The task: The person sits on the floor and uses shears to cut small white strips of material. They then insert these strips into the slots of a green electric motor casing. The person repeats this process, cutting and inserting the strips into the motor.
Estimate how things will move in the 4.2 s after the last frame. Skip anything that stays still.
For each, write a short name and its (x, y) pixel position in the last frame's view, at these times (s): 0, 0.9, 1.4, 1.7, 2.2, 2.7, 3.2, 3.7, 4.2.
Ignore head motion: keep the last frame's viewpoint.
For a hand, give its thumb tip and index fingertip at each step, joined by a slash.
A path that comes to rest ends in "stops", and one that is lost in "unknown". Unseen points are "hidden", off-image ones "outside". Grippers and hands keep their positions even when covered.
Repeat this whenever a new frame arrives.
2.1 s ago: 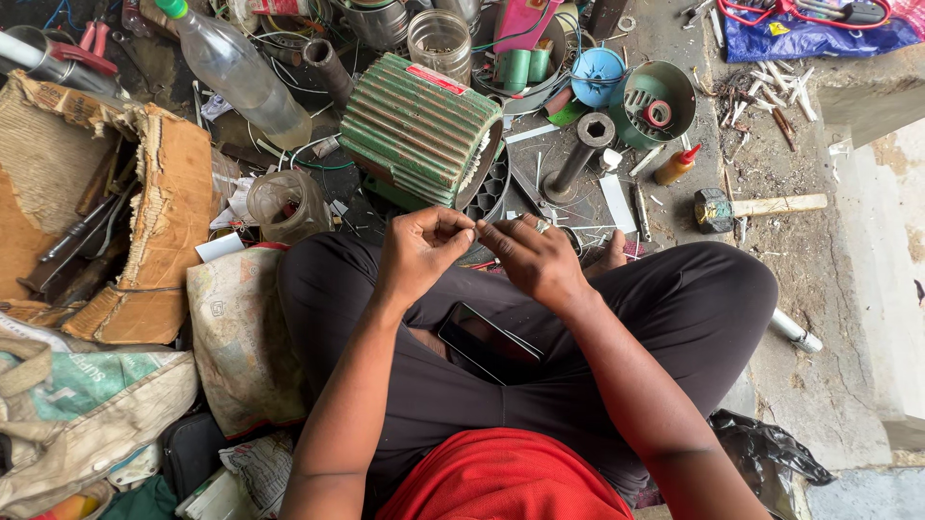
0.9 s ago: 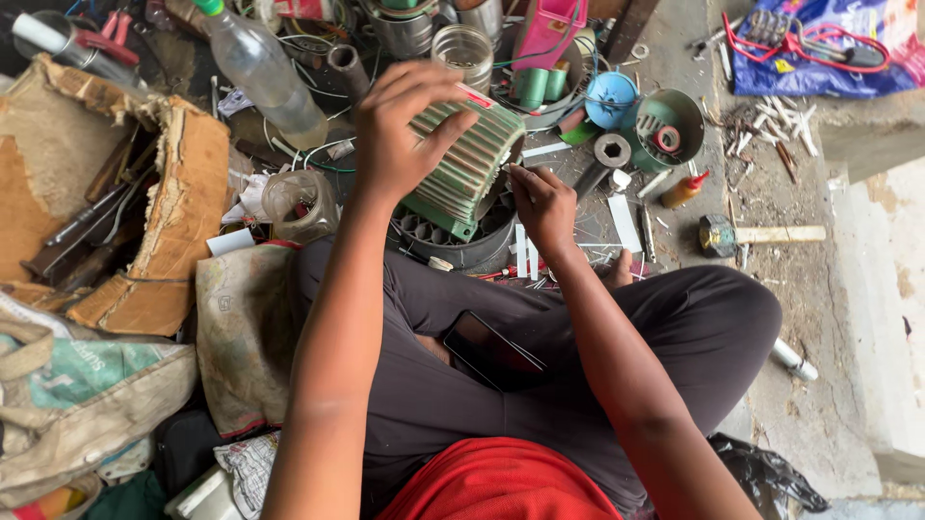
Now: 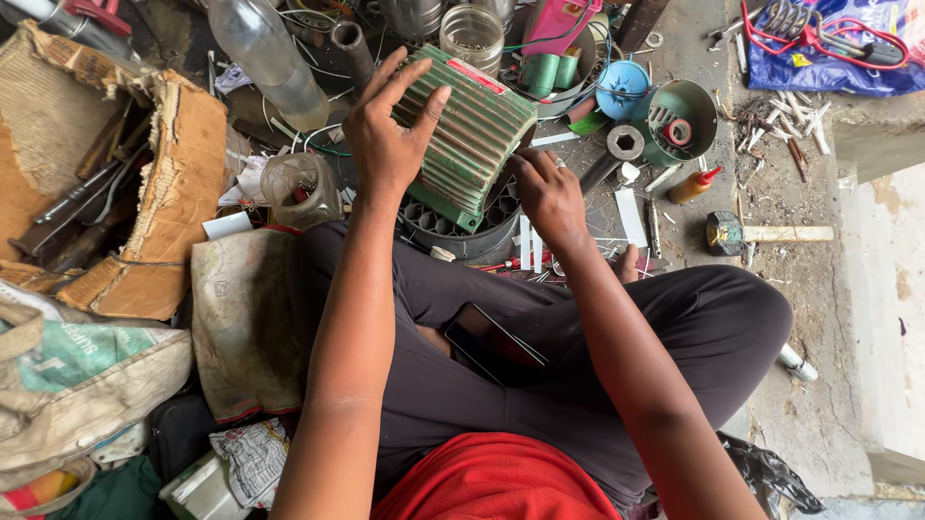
right hand: (519, 181)/(511, 160) (516, 178)/(513, 164) (519, 181)/(518, 168) (511, 179)/(510, 166) (518, 179)/(520, 172) (518, 169)/(523, 156) (516, 167)/(520, 158) stops

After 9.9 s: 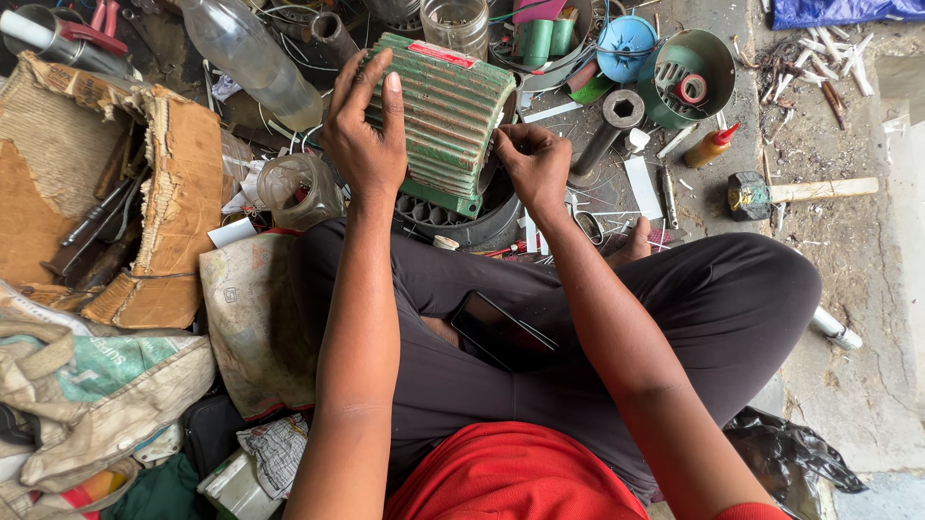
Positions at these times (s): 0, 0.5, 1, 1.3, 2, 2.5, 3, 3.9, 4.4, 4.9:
green ribbed motor casing: (438, 121) (435, 122) (426, 122) (423, 122) (427, 124) (430, 128) (435, 126) (435, 126) (430, 127) (410, 157)
white insulation strip: hidden hidden (496, 132) (495, 129) hidden hidden hidden hidden (551, 147) (503, 189)
left hand: (393, 81)/(387, 55) (390, 79)/(385, 54) (328, 73)/(348, 64) (365, 81)/(384, 85) (355, 84)/(374, 88) (366, 82)/(380, 83) (378, 90)/(391, 82) (373, 89)/(386, 89) (355, 85)/(370, 83) (530, 233)/(529, 216)
right hand: (499, 135)/(499, 133) (499, 136)/(498, 130) (496, 139)/(498, 137) (496, 139)/(499, 137) (501, 146)/(497, 128) (510, 148)/(506, 124) (505, 149)/(510, 134) (506, 162)/(497, 139) (594, 178)/(597, 172) (559, 233)/(554, 227)

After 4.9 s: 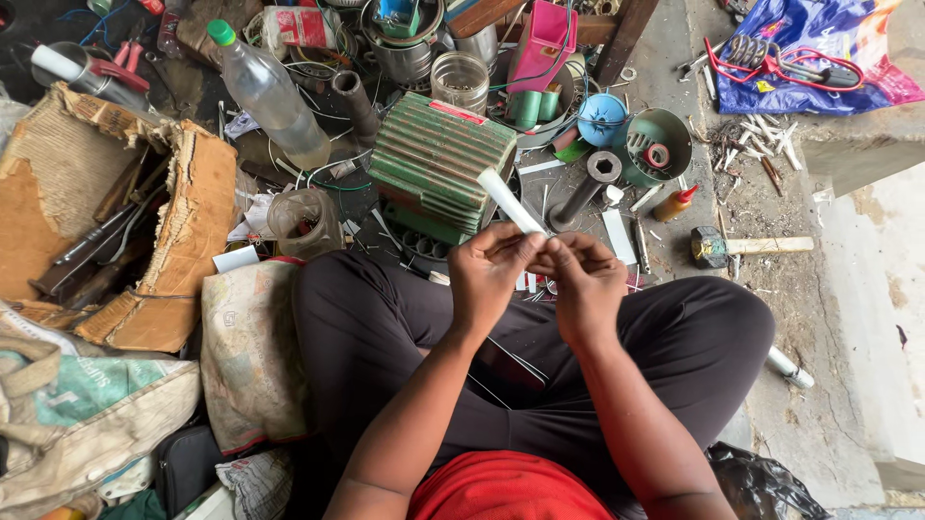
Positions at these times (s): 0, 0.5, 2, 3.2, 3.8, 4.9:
white insulation strip: (512, 205) (505, 191) (536, 210) (551, 217) (553, 218) (567, 234)
large metal shears: (561, 239) (554, 239) (566, 331) (574, 325) stops
left hand: (536, 241)/(534, 229) (515, 227)/(499, 200) (547, 281)/(538, 240) (557, 285)/(551, 240) (557, 287)/(552, 238) (567, 300)/(563, 245)
right hand: (558, 245)/(553, 240) (559, 271)/(567, 262) (575, 429)/(555, 333) (569, 416)/(561, 321) stops

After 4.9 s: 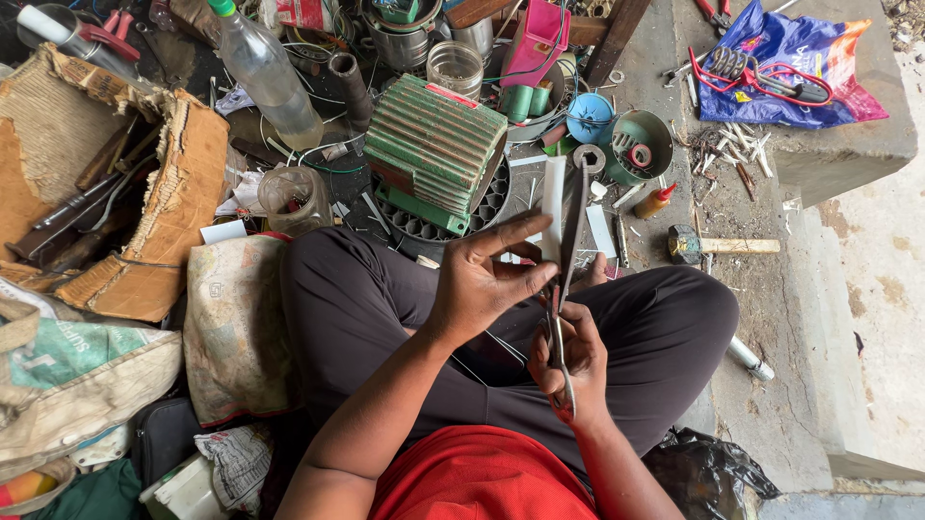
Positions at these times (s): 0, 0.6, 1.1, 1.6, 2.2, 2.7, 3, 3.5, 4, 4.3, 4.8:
white insulation strip: (552, 208) (553, 212) (533, 200) (504, 192) (475, 193) (497, 220) (498, 225) (501, 229) (492, 237) (490, 239) (500, 243)
large metal shears: (559, 300) (569, 295) (576, 283) (552, 241) (529, 225) (567, 183) stops
left hand: (550, 271)/(548, 218) (553, 275)/(549, 220) (536, 261)/(514, 187) (508, 236)/(488, 183) (491, 226)/(480, 196) (517, 256)/(515, 246) (509, 248)/(510, 237) (491, 233)/(486, 211) (490, 234)/(485, 228) (485, 235)/(481, 233) (491, 248)/(491, 238)
right hand: (547, 381)/(545, 305) (565, 381)/(553, 306) (552, 360)/(563, 294) (542, 271)/(562, 248) (519, 263)/(535, 239) (511, 236)/(515, 225) (510, 242)/(514, 224) (519, 238)/(522, 220) (516, 256)/(503, 222) (506, 254)/(499, 225) (505, 259)/(504, 238)

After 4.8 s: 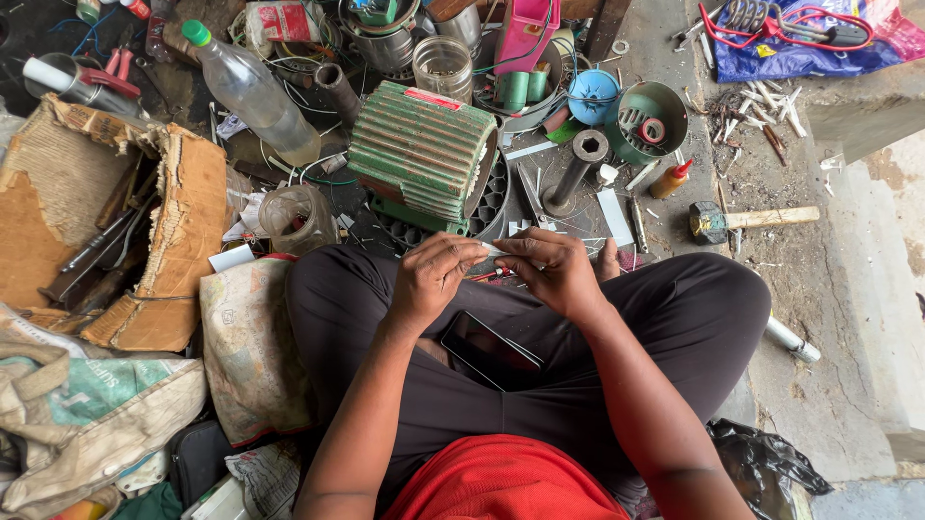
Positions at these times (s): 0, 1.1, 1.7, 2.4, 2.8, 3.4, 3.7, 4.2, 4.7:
white insulation strip: (493, 250) (482, 168) stops
left hand: (482, 256)/(481, 246) (438, 205)/(399, 158) (457, 219)/(399, 153) (461, 223)/(399, 153) stops
right hand: (501, 265)/(496, 244) (489, 176)/(485, 161) (488, 174)/(488, 164) (491, 187)/(478, 165) (494, 187)/(491, 178) (487, 181)/(481, 171) (493, 180)/(490, 174) stops

